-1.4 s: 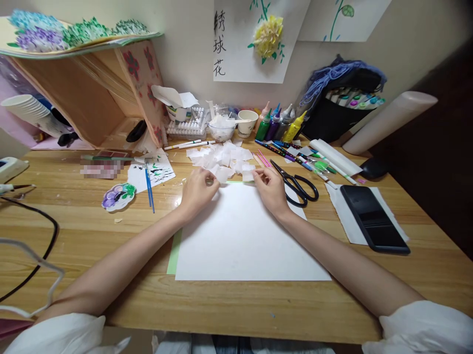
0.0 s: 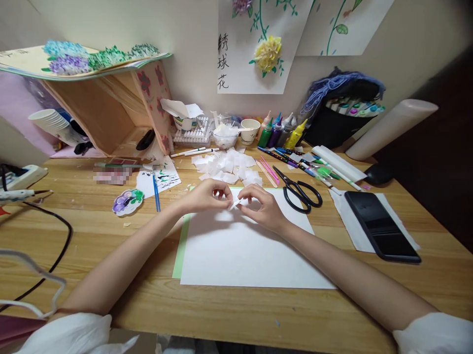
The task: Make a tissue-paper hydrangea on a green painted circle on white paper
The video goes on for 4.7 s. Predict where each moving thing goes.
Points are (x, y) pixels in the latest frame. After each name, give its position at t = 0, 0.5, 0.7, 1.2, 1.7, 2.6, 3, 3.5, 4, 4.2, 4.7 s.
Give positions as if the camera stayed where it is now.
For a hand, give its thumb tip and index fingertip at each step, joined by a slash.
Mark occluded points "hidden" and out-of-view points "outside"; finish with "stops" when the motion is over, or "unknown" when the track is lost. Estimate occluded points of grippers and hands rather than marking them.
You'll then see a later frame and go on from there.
small white tissue square: (236, 201) (241, 201) (242, 199) (243, 200) (241, 197) (246, 183) (241, 199) stops
left hand: (230, 203)/(231, 204) (221, 210)/(221, 211) (240, 204)/(237, 202) (240, 202)/(238, 207) (239, 194)/(232, 204) (234, 196)/(224, 205) (229, 180)/(228, 187) (238, 189)/(241, 197) (241, 193)/(237, 194) (239, 193)/(234, 193) (235, 195)/(233, 195)
right hand: (239, 204)/(239, 202) (243, 200)/(248, 199) (242, 196)/(248, 198) (245, 192)/(249, 194) (244, 196)/(242, 196) (252, 184)/(253, 191) (245, 195)/(248, 195) (244, 196)/(237, 189) (243, 196)/(235, 192) (242, 198)/(234, 193) (240, 199)/(232, 194)

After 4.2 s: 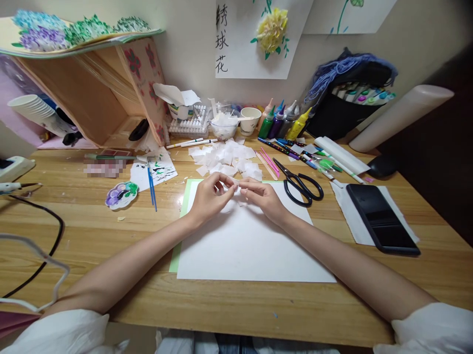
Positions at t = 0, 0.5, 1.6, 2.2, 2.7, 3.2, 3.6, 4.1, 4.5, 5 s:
small white tissue square: hidden hidden (242, 201) (242, 201) (239, 198) (238, 190) stops
left hand: (237, 186)/(232, 186) (233, 188)/(231, 188) (230, 180)/(227, 184) (205, 167)/(201, 161) (219, 180)/(222, 179) (240, 199)/(236, 201) (239, 197)/(236, 201) (238, 198)/(236, 201) (236, 198)/(235, 201) (234, 196)/(232, 202)
right hand: (241, 191)/(232, 186) (239, 193)/(230, 187) (244, 184)/(245, 179) (246, 190)/(245, 185) (246, 197)/(246, 200) (241, 192)/(242, 193) stops

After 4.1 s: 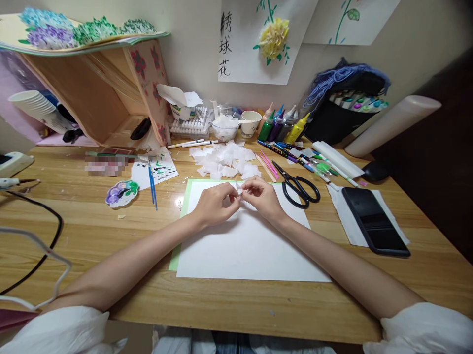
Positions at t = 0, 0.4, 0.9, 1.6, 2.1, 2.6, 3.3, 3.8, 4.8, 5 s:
small white tissue square: (223, 210) (223, 210) (223, 210) (223, 210) (223, 210) (223, 210) (223, 210) (223, 210) (237, 192) (237, 192)
left hand: (238, 198)/(236, 202) (236, 198)/(235, 201) (234, 196)/(232, 202) (231, 197)/(226, 204) (235, 194)/(227, 202) (234, 192)/(226, 204) (230, 181)/(224, 195) (207, 168)/(207, 164) (232, 187)/(232, 191) (233, 188)/(232, 191)
right hand: (240, 192)/(241, 191) (239, 192)/(241, 192) (240, 192)/(240, 192) (245, 189)/(244, 191) (241, 190)/(238, 190) (240, 190)/(242, 179) (253, 177)/(256, 173) (230, 208)/(226, 203) (242, 189)/(243, 190) (242, 190)/(243, 191)

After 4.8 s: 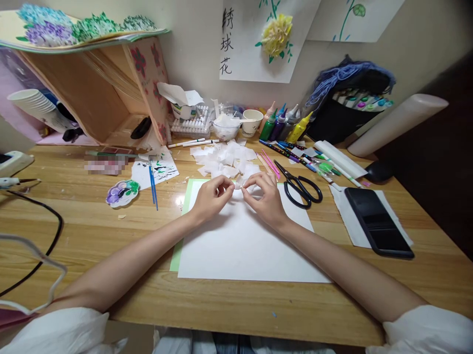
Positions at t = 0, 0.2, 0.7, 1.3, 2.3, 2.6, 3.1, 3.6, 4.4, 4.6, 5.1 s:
small white tissue square: (238, 192) (238, 192) (238, 193) (238, 190) (253, 176) (246, 181) (239, 191) stops
left hand: (234, 187)/(233, 191) (234, 188)/(233, 191) (233, 187)/(233, 192) (234, 188)/(233, 192) (223, 184)/(223, 186) (216, 175)/(215, 174) (236, 191)/(232, 192) (234, 190)/(231, 193) (240, 195)/(240, 190) (240, 197)/(240, 189) (233, 190)/(237, 187)
right hand: (243, 189)/(245, 190) (244, 190)/(244, 191) (243, 190)/(245, 191) (243, 190)/(244, 191) (260, 174)/(256, 181) (252, 178)/(248, 183) (241, 188)/(236, 194) (240, 192)/(235, 193) (241, 191)/(240, 191) stops

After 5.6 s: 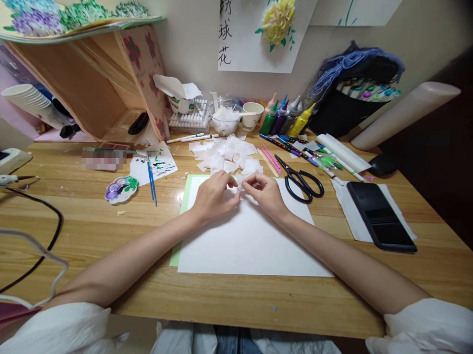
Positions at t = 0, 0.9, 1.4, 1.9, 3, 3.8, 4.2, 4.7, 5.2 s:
white paper sheet: (250, 224) (250, 224) (250, 224) (250, 224) (250, 224) (250, 224) (250, 224) (250, 224) (243, 234)
pile of white tissue squares: (226, 154) (226, 154) (226, 154) (226, 154) (226, 154) (228, 153) (225, 150) (218, 149) (218, 149)
small white tissue square: (240, 184) (247, 174) (249, 171) (239, 182) (251, 169) hidden hidden hidden hidden
left hand: (238, 193)/(235, 189) (228, 179)/(226, 181) (213, 170)/(213, 172) (238, 185)/(232, 180) (216, 165)/(215, 164) (223, 175)/(212, 150) (224, 157)/(212, 141) (195, 166)/(193, 155) (205, 210)/(193, 190)
right hand: (242, 184)/(244, 187) (250, 180)/(252, 183) (252, 174)/(254, 178) (241, 183)/(244, 186) (257, 167)/(259, 162) (250, 178)/(244, 166) (236, 158)/(227, 144) (228, 181)/(218, 173) (248, 201)/(246, 183)

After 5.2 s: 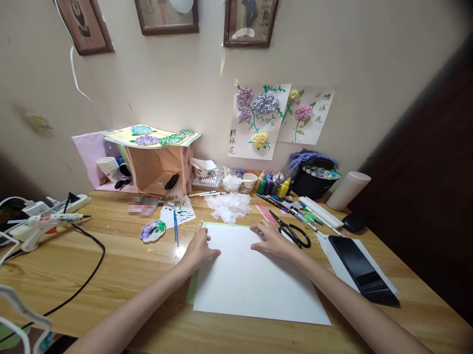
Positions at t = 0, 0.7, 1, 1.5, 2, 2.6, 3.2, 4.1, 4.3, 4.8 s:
white paper sheet: (250, 270) (258, 274) (237, 266) (258, 254) (254, 249) (254, 254) stops
white marker pen: (207, 194) (207, 194) (207, 194) (207, 194) (207, 194) (207, 194) (219, 178) (252, 235) (249, 235) (290, 219)
left hand: (219, 251)/(209, 234) (215, 244)/(211, 240) (198, 235)/(193, 230) (219, 234)/(215, 230) (216, 227)/(213, 231) (213, 226)/(213, 233) (214, 226)/(213, 234) (220, 240)/(216, 223) (230, 245)/(227, 241) (213, 225)/(211, 240)
right hand: (253, 247)/(251, 232) (272, 236)/(267, 230) (276, 229)/(271, 226) (294, 209)/(290, 212) (251, 207)/(249, 209) (211, 196)/(211, 191) (216, 184)/(215, 185) (240, 235)/(235, 236) (238, 235)/(234, 236) (270, 218)/(263, 220)

